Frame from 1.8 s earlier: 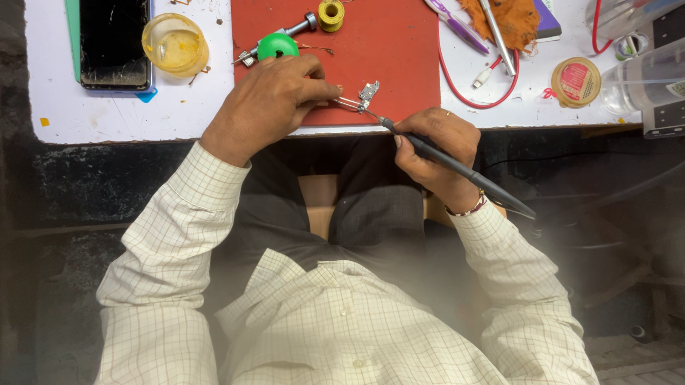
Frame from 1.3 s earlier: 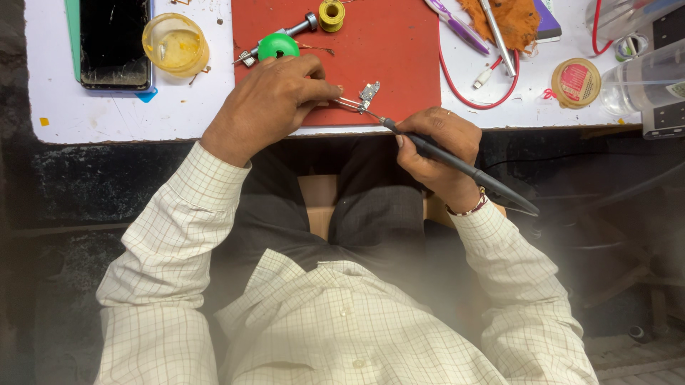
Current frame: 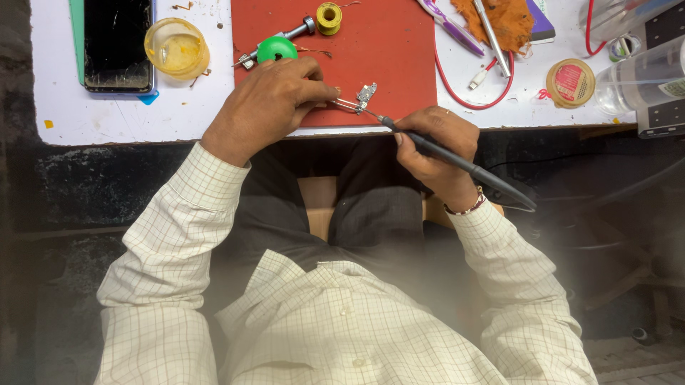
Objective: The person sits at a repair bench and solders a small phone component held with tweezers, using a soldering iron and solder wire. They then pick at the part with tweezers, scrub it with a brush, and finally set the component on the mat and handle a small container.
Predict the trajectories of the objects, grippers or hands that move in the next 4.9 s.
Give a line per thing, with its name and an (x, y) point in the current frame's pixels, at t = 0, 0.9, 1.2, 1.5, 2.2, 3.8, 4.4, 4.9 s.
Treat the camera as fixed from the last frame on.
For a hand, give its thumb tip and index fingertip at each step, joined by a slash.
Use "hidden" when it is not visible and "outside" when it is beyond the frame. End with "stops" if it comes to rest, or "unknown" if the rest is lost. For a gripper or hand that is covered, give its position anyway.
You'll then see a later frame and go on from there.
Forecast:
dark gray soldering iron: (441, 154) (438, 153) (443, 153) (468, 145) (546, 198) hidden hidden hidden
metal tweezers: (337, 102) (338, 102) (337, 101) (333, 98) (270, 157) (282, 173) (302, 174) (319, 166)
left hand: (319, 103)/(332, 94) (320, 103)/(332, 94) (318, 102)/(332, 94) (313, 102)/(330, 90) (263, 165)/(266, 145) (281, 182)/(271, 183) (298, 177)/(302, 166) (318, 168)/(321, 155)
right hand: (400, 133)/(403, 123) (396, 134)/(398, 124) (404, 132)/(406, 122) (429, 123)/(431, 113) (525, 180)/(525, 171) unknown

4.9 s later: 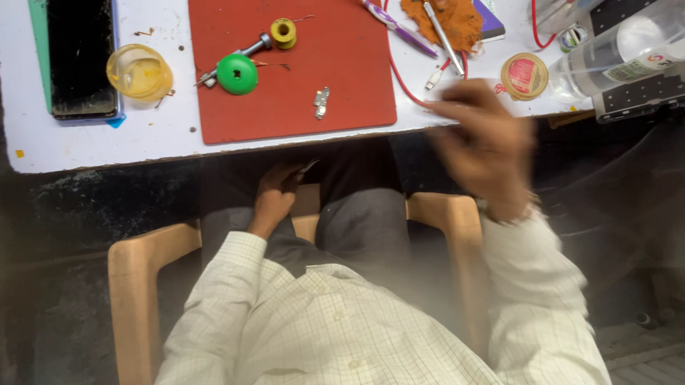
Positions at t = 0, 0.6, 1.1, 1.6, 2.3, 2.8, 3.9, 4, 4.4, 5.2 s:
small phone circuit board: (321, 103) (332, 71) (336, 67) (335, 65) (329, 71) (325, 82) (328, 79) (329, 89) (331, 101) (330, 99)
metal tweezers: (299, 174) (302, 171) (300, 172) (300, 173) (299, 202) (142, 48) (148, 20) stops
purple and white toothbrush: (392, 24) (392, 24) (392, 24) (392, 24) (392, 24) (392, 24) (386, 15) (407, 5) (373, 132) (360, 138)
left hand: (298, 176)/(300, 164) (299, 174)/(301, 164) (298, 177)/(299, 167) (298, 178)/(299, 168) (300, 204)/(306, 195) (141, 54)/(141, 40) (343, 90)/(323, 82) (334, 99)/(322, 91) (325, 122)/(325, 99) (326, 126)/(324, 100)
right hand: (439, 136)/(432, 111) (343, 70)/(337, 69) (346, 66)/(340, 61) (346, 63)/(345, 55) (339, 67)/(340, 66) (340, 60)/(343, 61) (406, 35)/(408, 18) (419, 22)/(419, 1) (400, 170)/(386, 138) (379, 179)/(370, 142)

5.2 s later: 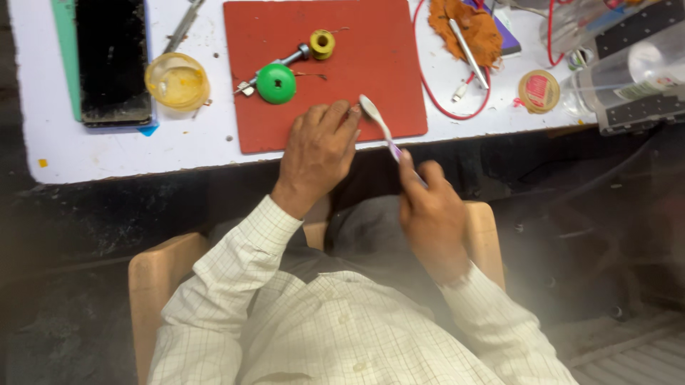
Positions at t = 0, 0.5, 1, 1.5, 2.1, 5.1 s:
small phone circuit board: (364, 110) (363, 108) (356, 109) (354, 109) (354, 110) (357, 88)
purple and white toothbrush: (393, 148) (403, 158) (429, 150) (385, 136) (394, 146) (435, 56)
left hand: (355, 135)/(356, 110) (354, 131)/(356, 109) (348, 103)/(343, 103) (350, 116)/(346, 114) (349, 115)/(342, 111) (344, 94)/(344, 91)
right hand: (408, 187)/(402, 152) (416, 195)/(413, 165) (439, 180)/(438, 155) (403, 176)/(391, 143) (413, 181)/(402, 149) unknown

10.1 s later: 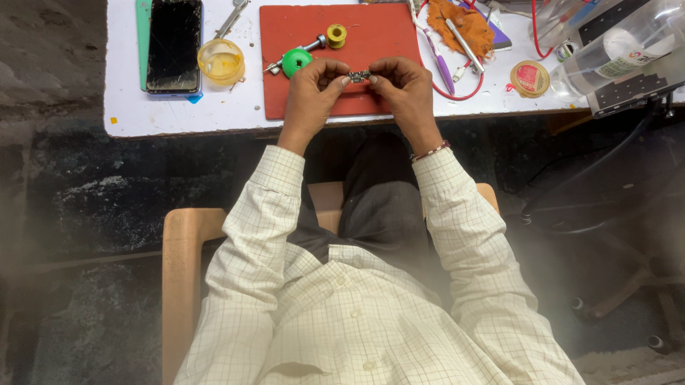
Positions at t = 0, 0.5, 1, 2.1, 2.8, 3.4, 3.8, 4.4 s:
small phone circuit board: (359, 76) (359, 77) (358, 77) (374, 68) (370, 70) (364, 73) stops
left hand: (347, 78)/(347, 72) (347, 78)/(347, 71) (348, 82)/(347, 72) (360, 89)/(356, 76) (363, 91)/(359, 77) (359, 86)/(357, 75) (355, 79)/(353, 69) (352, 77)/(352, 68)
right hand: (373, 76)/(372, 67) (372, 76)/(371, 68) (372, 77)/(372, 68) (361, 81)/(370, 58) (360, 83)/(365, 56) (362, 78)/(363, 60) (374, 71)/(369, 56) (374, 73)/(370, 62)

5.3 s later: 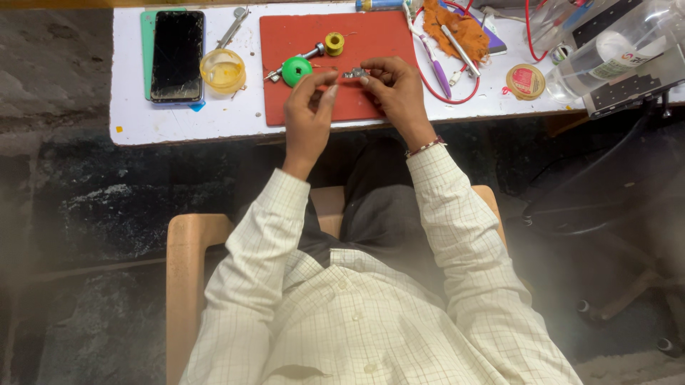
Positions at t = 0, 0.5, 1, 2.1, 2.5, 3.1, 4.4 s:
left hand: (334, 86)/(336, 73) (386, 358)/(396, 382) outside (314, 306)/(314, 302) (289, 309)/(298, 300) (308, 277)/(306, 272) (346, 84)/(345, 80)

